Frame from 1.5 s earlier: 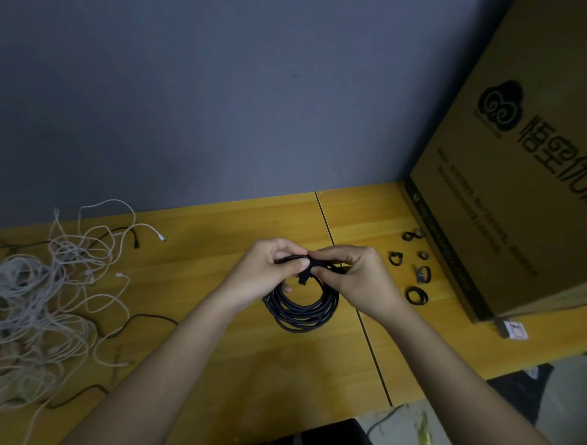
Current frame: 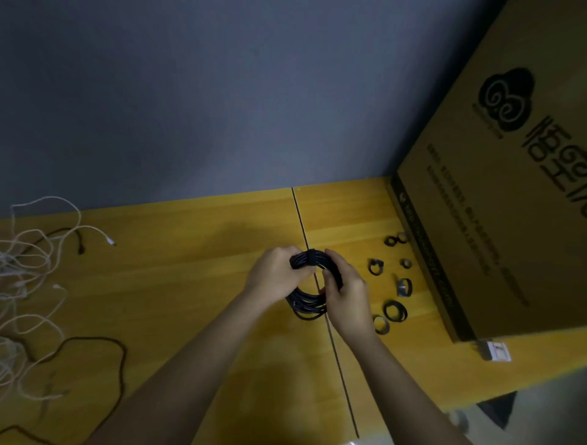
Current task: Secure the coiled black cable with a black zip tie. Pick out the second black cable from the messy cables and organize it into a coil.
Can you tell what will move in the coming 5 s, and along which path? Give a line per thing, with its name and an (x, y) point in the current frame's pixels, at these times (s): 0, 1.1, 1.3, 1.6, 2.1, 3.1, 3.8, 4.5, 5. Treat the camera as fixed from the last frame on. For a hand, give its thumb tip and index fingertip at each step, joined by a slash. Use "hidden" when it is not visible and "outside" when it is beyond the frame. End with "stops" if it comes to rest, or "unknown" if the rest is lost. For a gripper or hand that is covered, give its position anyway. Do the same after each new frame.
coiled black cable with tie: (314, 284) (370, 197) stops
long loose black cable: (101, 341) (101, 341) (101, 341) (101, 341) (101, 341) (101, 341) outside outside outside
left hand: (316, 261)/(309, 263) (329, 190)/(329, 191) (320, 195)/(320, 196) (286, 209)/(282, 214) outside outside outside outside outside
right hand: (328, 268)/(329, 245) (363, 203)/(368, 198) (365, 201)/(369, 194) (332, 222)/(331, 219) (137, 281)/(130, 267) outside outside outside outside

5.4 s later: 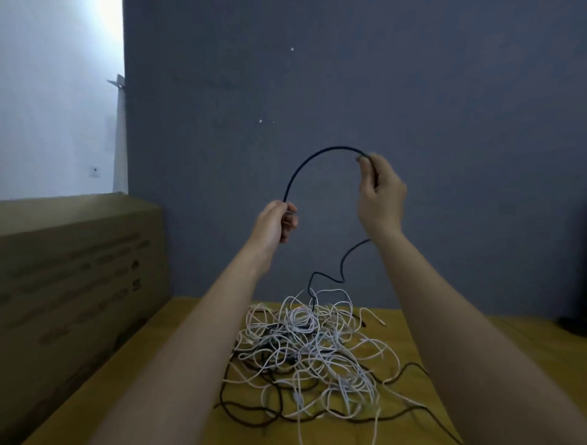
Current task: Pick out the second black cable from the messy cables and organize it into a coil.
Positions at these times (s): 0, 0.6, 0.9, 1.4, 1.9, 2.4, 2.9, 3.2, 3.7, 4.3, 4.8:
long loose black cable: (328, 150) (299, 316) (310, 312) (305, 275) (317, 300) (310, 277) (299, 273) (279, 287) (316, 331) (308, 224) (289, 268)
left hand: (281, 208)/(293, 212) (305, 296)/(307, 301) (312, 300)/(314, 305) (305, 253)/(310, 264) (327, 286)/(318, 292) (308, 265)/(287, 285) (294, 251)/(286, 275) (292, 271)/(292, 283) (321, 311)/(301, 332) (307, 221)/(306, 241) (297, 247)/(300, 256)
right hand: (365, 163)/(357, 176) (310, 354)/(308, 350) (352, 311)/(349, 311) (318, 310)/(309, 318) (336, 306)/(332, 307) (356, 253)/(355, 254) (329, 265)/(327, 278) (290, 338)/(285, 328) (332, 321)/(328, 323) (347, 208)/(341, 209) (304, 313)/(302, 311)

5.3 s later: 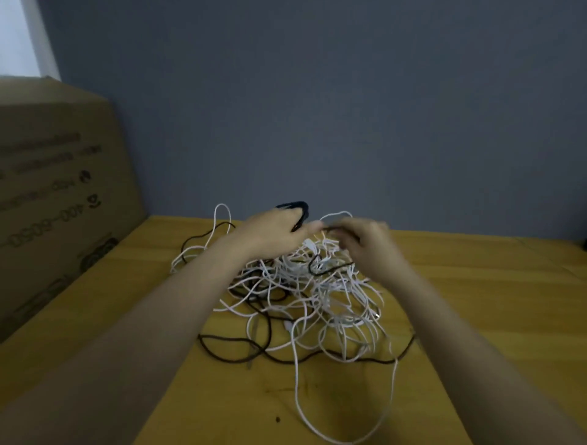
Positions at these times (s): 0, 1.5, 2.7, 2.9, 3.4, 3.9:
long loose black cable: (295, 215) (300, 139) (329, 206) (306, 199) (282, 203) (299, 163)
left hand: (322, 226)/(294, 234) (314, 138)/(299, 162) (329, 183)/(320, 223) (303, 169)/(306, 200) (307, 217)/(291, 223) (315, 154)/(309, 176)
right hand: (332, 228)/(325, 227) (376, 156)/(388, 138) (381, 176)/(381, 178) (318, 239)/(318, 233) (320, 244)/(311, 238) (340, 192)/(343, 209)

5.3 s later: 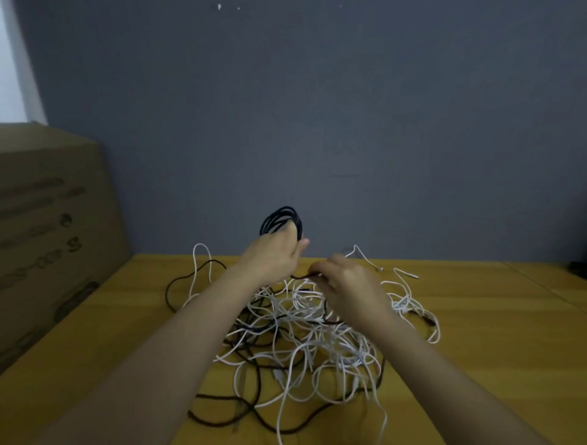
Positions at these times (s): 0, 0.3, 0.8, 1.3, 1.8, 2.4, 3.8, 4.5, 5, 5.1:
long loose black cable: (283, 224) (275, 230) (256, 160) (281, 141) (254, 186) (274, 228) (297, 111) (294, 215) (260, 213) (262, 215)
left hand: (306, 237)/(292, 244) (308, 257)/(284, 250) (301, 173)/(276, 173) (320, 155)/(292, 164) (274, 177)/(266, 202) (277, 210)/(273, 233) (324, 100)/(303, 127) (299, 200)/(278, 225) (276, 195)/(275, 214) (284, 204)/(286, 227)
right hand: (312, 271)/(310, 266) (324, 245)/(340, 264) (355, 201)/(350, 212) (372, 158)/(367, 159) (317, 246)/(317, 259) (286, 253)/(287, 258) (417, 82)/(405, 87) (349, 170)/(342, 185) (279, 292)/(280, 278) (286, 295)/(279, 282)

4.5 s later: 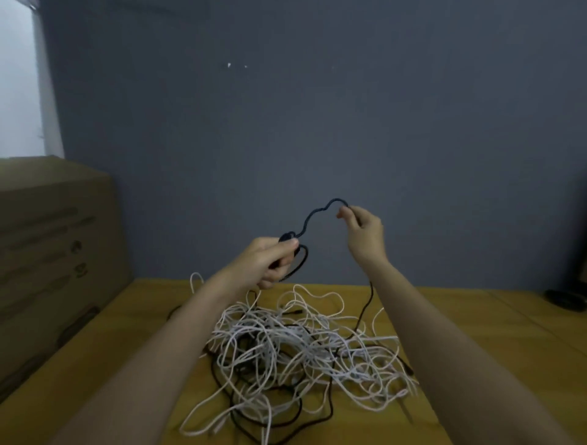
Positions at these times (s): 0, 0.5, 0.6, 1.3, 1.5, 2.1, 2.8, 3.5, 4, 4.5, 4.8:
long loose black cable: (292, 250) (262, 248) (263, 250) (275, 239) (290, 244) (274, 244) (275, 186) (344, 60) (321, 179) (293, 265) (297, 278)
left hand: (297, 241)/(279, 261) (276, 233)/(276, 250) (283, 240)/(285, 261) (279, 226)/(270, 245) (294, 233)/(281, 251) (301, 273)/(275, 267) (306, 201)/(281, 208) (384, 70)/(358, 90) (351, 195)/(331, 204) (312, 281)/(289, 291) (296, 277)/(285, 305)
right hand: (340, 211)/(334, 223) (277, 320)/(278, 307) (283, 323)/(277, 311) (342, 266)/(341, 250) (295, 264)/(296, 245) (327, 250)/(326, 249) (347, 237)/(346, 241) (464, 17)/(448, 23) (406, 229)/(398, 240) (399, 248)/(404, 261) (342, 243)/(344, 246)

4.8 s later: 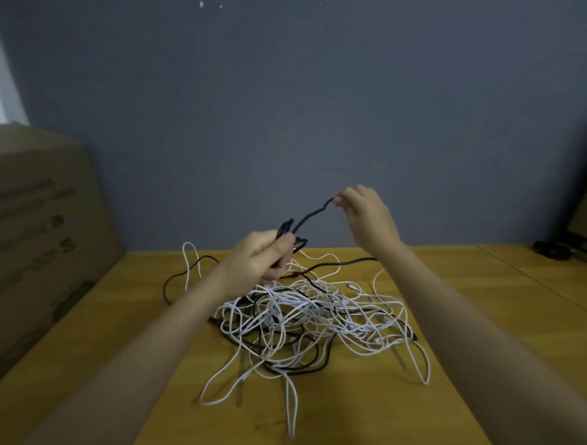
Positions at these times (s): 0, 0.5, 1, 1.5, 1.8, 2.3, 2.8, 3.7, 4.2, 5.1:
long loose black cable: (290, 237) (260, 184) (280, 178) (281, 96) (287, 55) (280, 172) (263, 203) (286, 245) (241, 227) (287, 179)
left hand: (289, 233)/(279, 263) (282, 181)/(282, 190) (314, 210)/(291, 190) (322, 118)/(292, 104) (328, 78)/(300, 88) (312, 188)/(287, 198) (292, 212)/(269, 223) (298, 231)/(284, 255) (250, 211)/(248, 224) (303, 169)/(287, 192)
right hand: (335, 199)/(338, 203) (284, 250)/(282, 234) (339, 216)/(359, 222) (366, 154)/(360, 170) (395, 38)/(384, 48) (373, 190)/(360, 204) (338, 260)/(317, 257) (349, 189)/(345, 193) (274, 277)/(270, 250) (313, 221)/(312, 221)

